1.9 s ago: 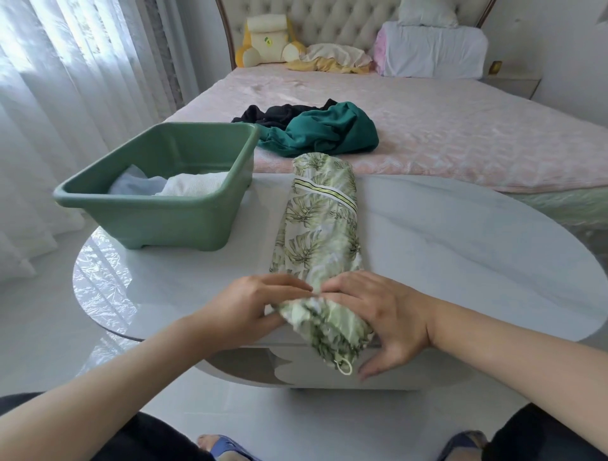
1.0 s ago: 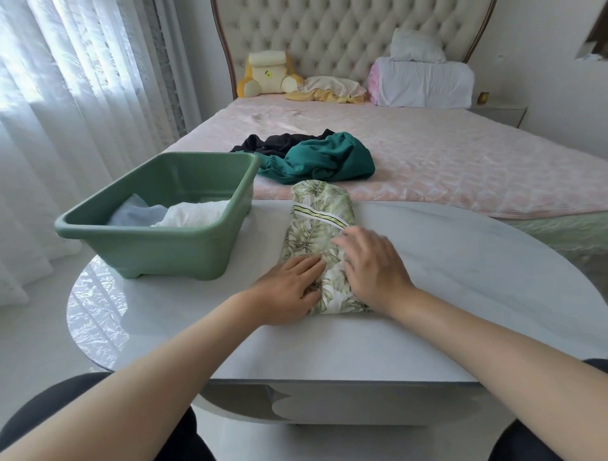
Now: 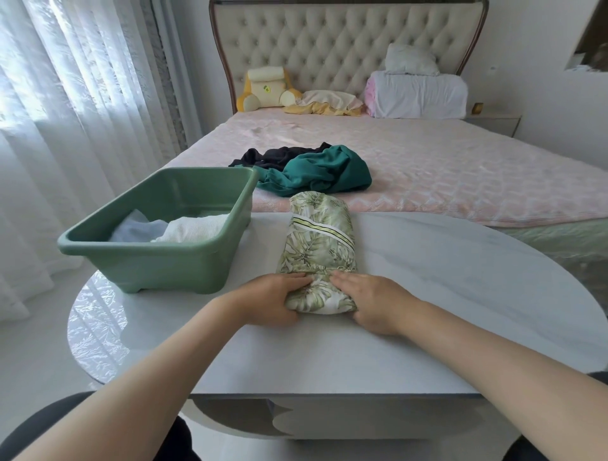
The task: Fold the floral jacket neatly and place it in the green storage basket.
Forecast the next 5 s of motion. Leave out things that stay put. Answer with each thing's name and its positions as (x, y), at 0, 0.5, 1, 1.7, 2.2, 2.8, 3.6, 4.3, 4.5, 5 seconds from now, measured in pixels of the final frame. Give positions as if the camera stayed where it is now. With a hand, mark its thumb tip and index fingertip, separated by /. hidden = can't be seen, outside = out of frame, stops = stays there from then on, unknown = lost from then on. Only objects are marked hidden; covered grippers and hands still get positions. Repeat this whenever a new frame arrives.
green floral jacket: (319, 253) (324, 260) (324, 254) (323, 246) (324, 256) (320, 252) (332, 264) (330, 261) (331, 262) (334, 272)
left hand: (299, 313)/(314, 277) (302, 280)/(294, 265) (330, 306)/(322, 263) (308, 280)/(307, 281) (301, 270)/(312, 241) (330, 298)/(314, 253) (320, 278)/(292, 272) (337, 300)/(331, 256) (328, 297)/(326, 261) (315, 253)/(294, 251)
right hand: (352, 307)/(328, 273) (348, 267)/(366, 278) (356, 275)/(346, 258) (355, 284)/(351, 274) (347, 265)/(352, 236) (354, 292)/(340, 252) (351, 255)/(360, 253) (362, 268)/(345, 258) (354, 299)/(348, 261) (355, 253)/(368, 252)

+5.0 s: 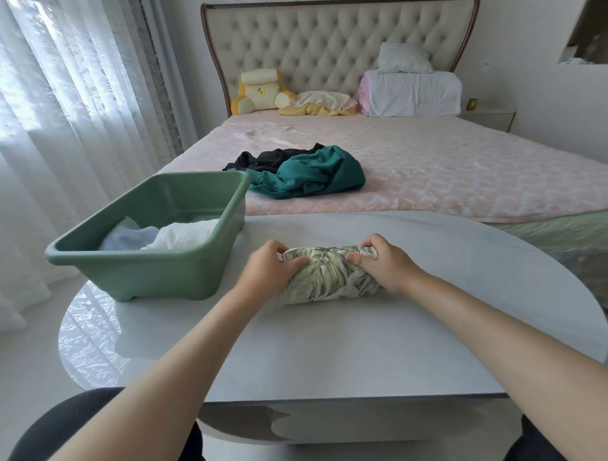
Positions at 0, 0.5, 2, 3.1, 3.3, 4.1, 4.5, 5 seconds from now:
green floral jacket: (327, 274) (332, 280) (316, 277) (175, 225) (171, 231) (170, 222) stops
left hand: (307, 255)/(287, 254) (318, 267)/(326, 258) (290, 276)/(299, 267) (147, 239)/(164, 201) (149, 241)/(155, 219) (132, 202)/(136, 194) (132, 204)/(135, 188) (138, 201)/(136, 191)
right hand: (347, 254)/(361, 252) (335, 271)/(328, 256) (340, 272)/(321, 262) (198, 224)/(174, 201) (190, 222)/(163, 207) (185, 202)/(167, 199) (198, 216)/(168, 202) (166, 214)/(188, 201)

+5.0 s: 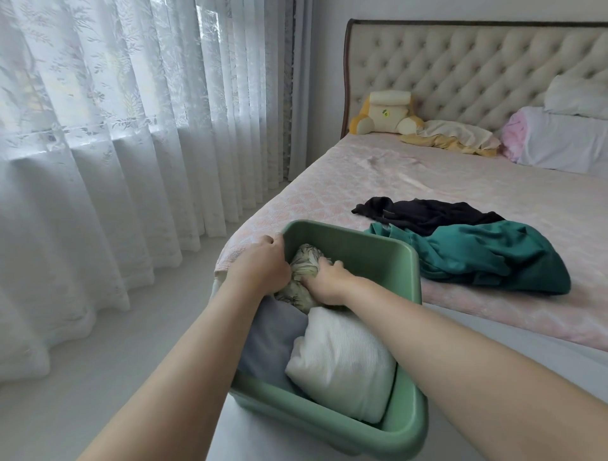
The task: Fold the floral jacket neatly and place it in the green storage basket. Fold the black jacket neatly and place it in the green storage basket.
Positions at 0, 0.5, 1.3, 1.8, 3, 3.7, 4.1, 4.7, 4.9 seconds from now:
black zip-up hooded jacket: (427, 213) (427, 213) (427, 213) (448, 213) (577, 273) outside outside outside outside
left hand: (280, 259)/(277, 241) (282, 259)/(282, 239) (449, 215)/(448, 200) (432, 224)/(441, 207) (552, 315)/(560, 308) outside outside (472, 416)/(489, 413) outside/(569, 433)
right hand: (301, 275)/(324, 258) (283, 284)/(302, 254) (482, 235)/(464, 228) (441, 235)/(462, 208) (572, 325)/(604, 327) outside outside outside outside

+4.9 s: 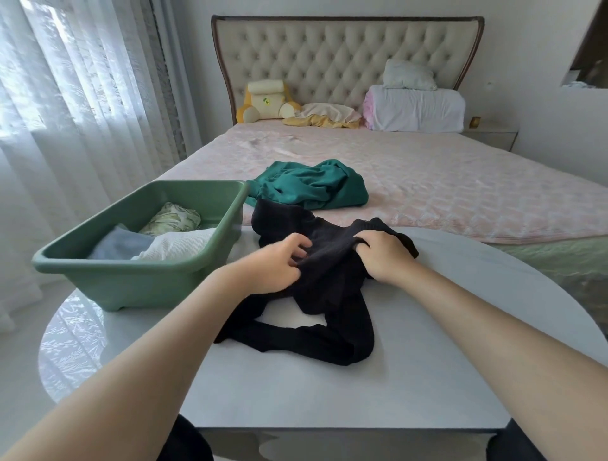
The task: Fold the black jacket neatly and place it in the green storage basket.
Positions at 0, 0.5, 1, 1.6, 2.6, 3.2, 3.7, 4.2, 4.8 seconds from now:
black zip-up hooded jacket: (325, 269) (330, 279) (325, 290) (348, 296) (338, 284) (360, 273) (358, 285) (373, 291) (348, 291)
left hand: (291, 273)/(309, 247) (330, 278)/(331, 244) (288, 309)/(274, 325) (307, 325)/(323, 294) (289, 290)/(288, 261) (323, 253)/(317, 200) (323, 222)/(343, 206) (347, 271)/(328, 276) (259, 256)/(262, 254)
right hand: (358, 242)/(350, 245) (335, 262)/(341, 272) (360, 286)/(365, 281) (402, 248)/(389, 226) (385, 257)/(361, 232) (380, 212)/(382, 214) (335, 255)/(343, 194) (401, 237)/(394, 217) (377, 257)/(368, 240)

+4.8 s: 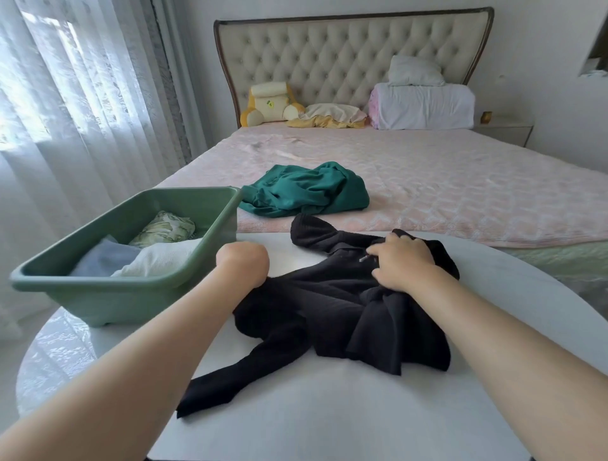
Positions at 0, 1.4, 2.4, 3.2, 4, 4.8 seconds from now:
black zip-up hooded jacket: (342, 304) (350, 339) (337, 335) (334, 308) (322, 302) (320, 284)
left hand: (248, 267)/(252, 265) (292, 254)/(301, 245) (321, 271)/(320, 270) (312, 258)/(314, 240) (300, 380)/(311, 331) (279, 310)/(302, 302)
right hand: (374, 267)/(366, 247) (383, 266)/(373, 244) (361, 258)/(350, 252) (374, 262)/(374, 251) (361, 330)/(324, 312) (359, 307)/(320, 299)

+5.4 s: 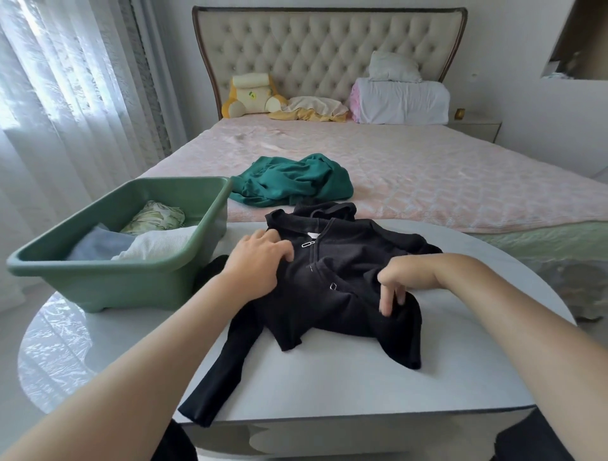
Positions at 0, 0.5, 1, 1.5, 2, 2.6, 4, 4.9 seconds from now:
black zip-up hooded jacket: (328, 280) (325, 279) (332, 332) (324, 342) (333, 337) (337, 333) (353, 327) (353, 323)
left hand: (272, 263)/(293, 257) (291, 294)/(303, 294) (312, 305)/(317, 313) (344, 321)/(344, 283) (385, 277)/(384, 254) (374, 275)/(371, 253) (248, 268)/(239, 275) (287, 275)/(296, 256)
right hand: (384, 292)/(385, 316) (344, 325)/(339, 306) (361, 277)/(351, 280) (371, 320)/(354, 289) (403, 273)/(398, 262) (391, 281)/(385, 257) (313, 281)/(312, 259) (311, 272)/(309, 251)

